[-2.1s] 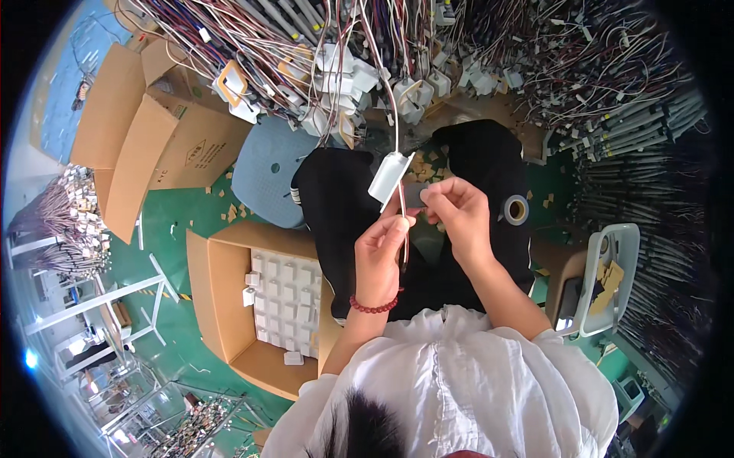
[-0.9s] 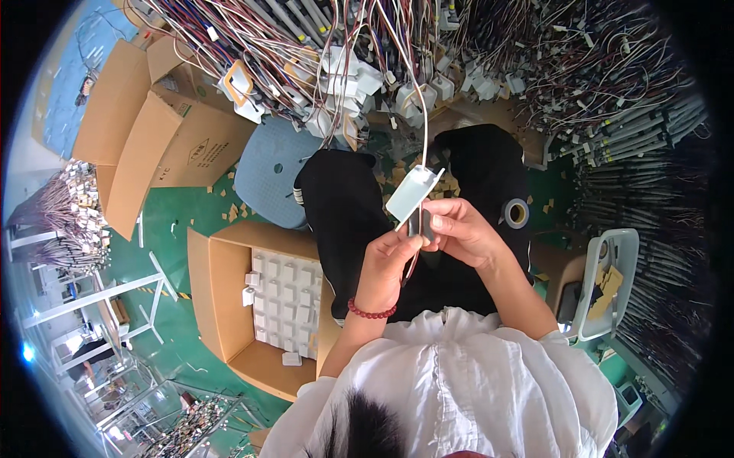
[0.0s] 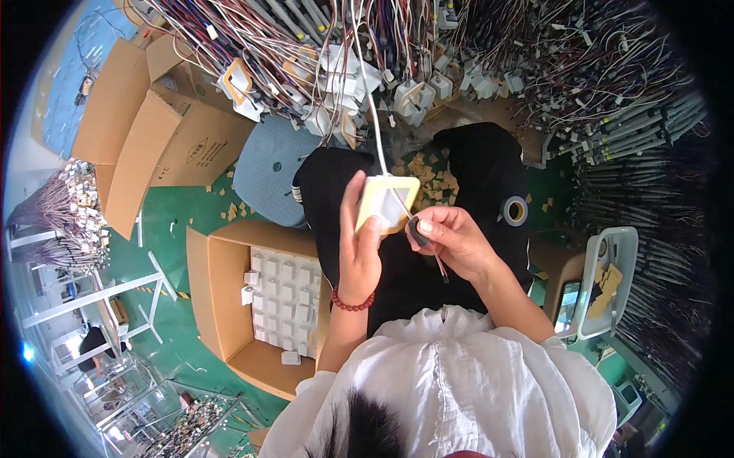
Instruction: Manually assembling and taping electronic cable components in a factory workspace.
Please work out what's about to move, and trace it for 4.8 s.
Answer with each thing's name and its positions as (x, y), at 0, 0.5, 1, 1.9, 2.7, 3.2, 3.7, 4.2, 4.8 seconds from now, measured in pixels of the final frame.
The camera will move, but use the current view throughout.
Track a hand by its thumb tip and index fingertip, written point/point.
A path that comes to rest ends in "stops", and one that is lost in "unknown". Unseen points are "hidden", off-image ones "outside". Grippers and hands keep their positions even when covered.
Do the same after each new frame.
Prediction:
white plastic housing with yellow rim: (387, 204) (401, 201) (405, 223) (406, 273) (416, 260) (415, 216) (413, 218) (406, 219) (415, 229)
red and white wire cable: (377, 135) (382, 128) (385, 157) (423, 184) (431, 159) (400, 132) (406, 137) (417, 139) (401, 150)
dark gray foam pad: (417, 232) hidden hidden hidden hidden (404, 202) (406, 203) hidden hidden
left hand: (372, 216)/(360, 177) (406, 218)/(391, 162) (409, 237)/(388, 191) (409, 273)/(385, 210) (413, 253)/(392, 197) (386, 209)/(396, 169) (388, 202)/(411, 180) (395, 197)/(413, 179) (391, 217)/(399, 198)
right hand: (422, 223)/(413, 230) (416, 229)/(408, 230) (427, 243)/(427, 233) (413, 242)/(405, 239) (442, 213)/(418, 202) (441, 243)/(424, 255) (427, 263)/(420, 255) (420, 276)/(418, 260) (615, 263)/(609, 259)

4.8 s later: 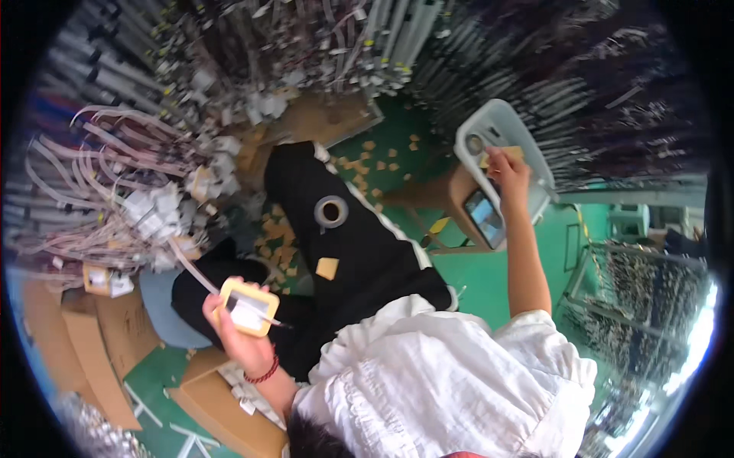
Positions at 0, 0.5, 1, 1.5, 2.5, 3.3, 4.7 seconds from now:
white plastic housing with yellow rim: (247, 307) (275, 314) (275, 344) (276, 353) hidden (260, 363) (270, 367)
red and white wire cable: (190, 264) (217, 255) (234, 276) (232, 272) (215, 279) (231, 276) (234, 292)
gray tape roll: (331, 212) (327, 215) (260, 307) (256, 328) (248, 329) (248, 344) (259, 352)
left hand: (220, 316)/(219, 296) (269, 311)/(234, 290) (287, 347)/(237, 317) (280, 351)/(254, 330) (244, 345)/(240, 351) (256, 350)/(242, 360) (260, 358)/(249, 372)
right hand: (490, 152)/(481, 153) (338, 232)/(309, 205) (288, 331)/(250, 300) (300, 348)/(242, 324) (239, 297)/(256, 324) (284, 354)/(234, 339) (249, 342)/(263, 352)

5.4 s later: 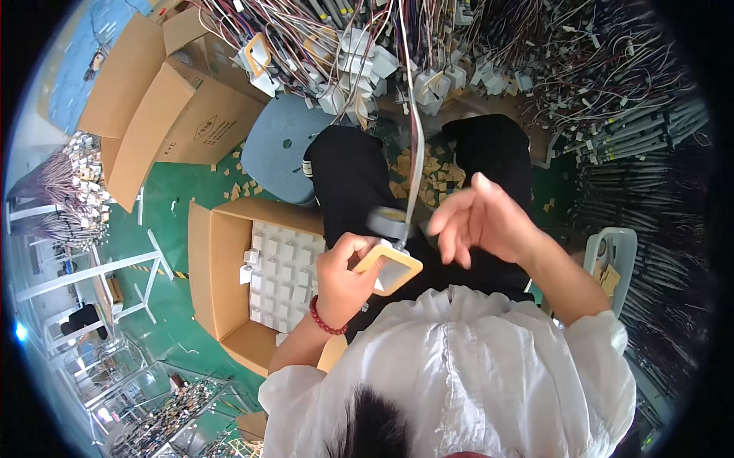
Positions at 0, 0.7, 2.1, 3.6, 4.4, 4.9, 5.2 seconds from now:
white plastic housing with yellow rim: (389, 267) (424, 225) (369, 49) hidden hidden hidden hidden
white plastic housing with yellow rim: hidden hidden hidden (217, 273) (255, 259) (300, 244) (376, 257)
red and white wire cable: (417, 172) (480, 146) (380, 11) hidden hidden hidden hidden
red and white wire cable: hidden hidden hidden (391, 180) (392, 140) (366, 160) (474, 186)
gray tape roll: (390, 223) hidden hidden (513, 212) stops
left hand: (389, 252)/(372, 251) (411, 224)/(418, 219) (372, 50)/(358, 50) (366, 230)/(378, 236) (256, 265)/(246, 270) (336, 262)/(336, 221) (415, 274)/(391, 223)
right hand: (460, 186)/(433, 225) (463, 237)/(457, 240) (399, 37)/(404, 34) (368, 219)/(366, 215) (386, 188)/(385, 181) (342, 214)/(341, 204) (404, 242)/(406, 231)

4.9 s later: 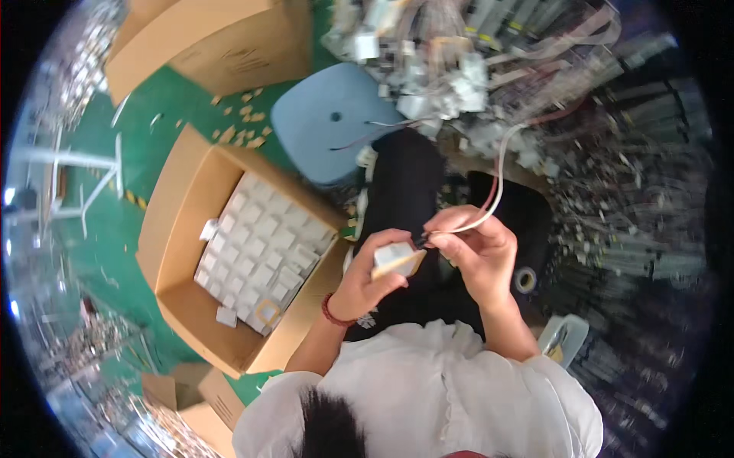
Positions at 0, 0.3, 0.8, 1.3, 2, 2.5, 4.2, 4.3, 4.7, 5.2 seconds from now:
white plastic housing with yellow rim: (397, 260) (488, 306) (494, 327) (501, 328) (511, 322) (505, 292) (530, 233) (535, 236) (537, 235) (544, 244)
red and white wire cable: (493, 206) (564, 272) (572, 302) (572, 297) (561, 264) (503, 223) (494, 242) (497, 243) (501, 253) (506, 257)
left hand: (389, 281)/(394, 234) (468, 319)/(467, 266) (474, 330)/(479, 297) (477, 331)/(487, 299) (484, 309)/(479, 273) (471, 261)/(474, 244) (477, 272)/(472, 279) (476, 273)/(472, 279) (471, 278)/(477, 300) (473, 291)/(472, 308)
right hand: (438, 242)/(442, 232) (497, 295)/(505, 287) (503, 316)/(514, 316) (506, 312)/(513, 313) (514, 291)/(506, 285) (511, 241)/(481, 236) (482, 267)/(468, 264) (482, 267)/(468, 265) (489, 269)/(478, 265) (493, 277)/(486, 271)

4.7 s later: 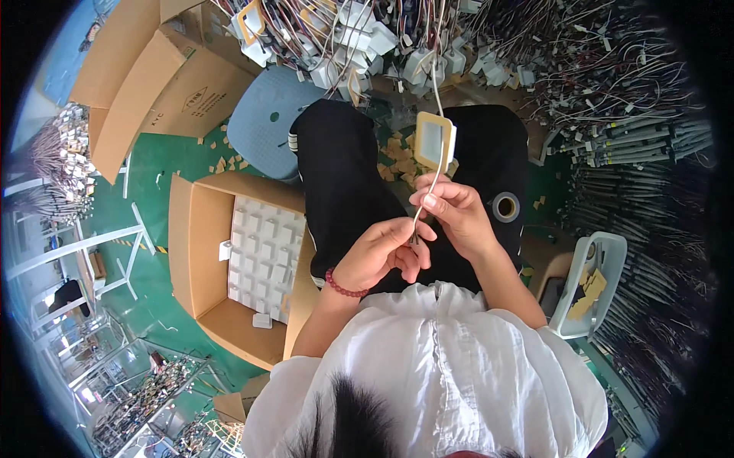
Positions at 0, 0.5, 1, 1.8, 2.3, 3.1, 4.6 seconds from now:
white plastic housing with yellow rim: (435, 141) (446, 148) (467, 150) (451, 149) (415, 150) (425, 151) (442, 143)
red and white wire cable: (436, 179) (440, 181) (452, 180) (436, 174) (380, 216) (410, 166) (421, 163)
left hand: (405, 217)/(429, 238) (409, 230)/(423, 249) (359, 193)/(438, 181) (388, 227)/(412, 194) (350, 249)/(373, 211) (369, 204)/(368, 198) (406, 192)/(414, 198)
right hand: (425, 200)/(415, 200) (428, 208)/(420, 203) (425, 205)/(423, 199) (426, 194)/(428, 195) (402, 210)/(390, 200) (399, 218)/(406, 208) (572, 277)/(574, 275)

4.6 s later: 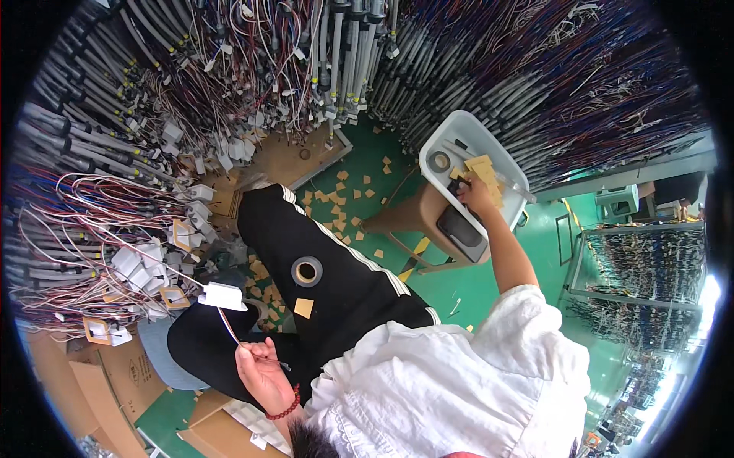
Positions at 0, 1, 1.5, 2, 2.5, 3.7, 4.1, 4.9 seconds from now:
white plastic housing with yellow rim: (222, 298) (220, 314) (222, 309) (222, 312) (220, 318) (217, 303) (206, 310) (220, 302)
red and white wire cable: (227, 325) (238, 337) (238, 335) (241, 335) (246, 333) (240, 324) (228, 328) (240, 321)
dark gray foam pad: (456, 188) (264, 356) (265, 355) (264, 356) hidden (256, 328) (250, 316) (246, 331)
left hand: (240, 351)/(250, 347) (249, 362)/(255, 353) (249, 360)/(257, 353) (251, 360)/(258, 352) (258, 358)/(266, 351) (252, 348)/(253, 344) (242, 348)/(245, 339) (257, 345)/(254, 342)
right hand: (460, 187)/(460, 182) (273, 357)/(262, 350) (271, 354)/(264, 351) (270, 354)/(267, 353) (262, 335)/(265, 334) (257, 334)/(248, 331) (258, 313)/(262, 312) (254, 337)/(241, 332)

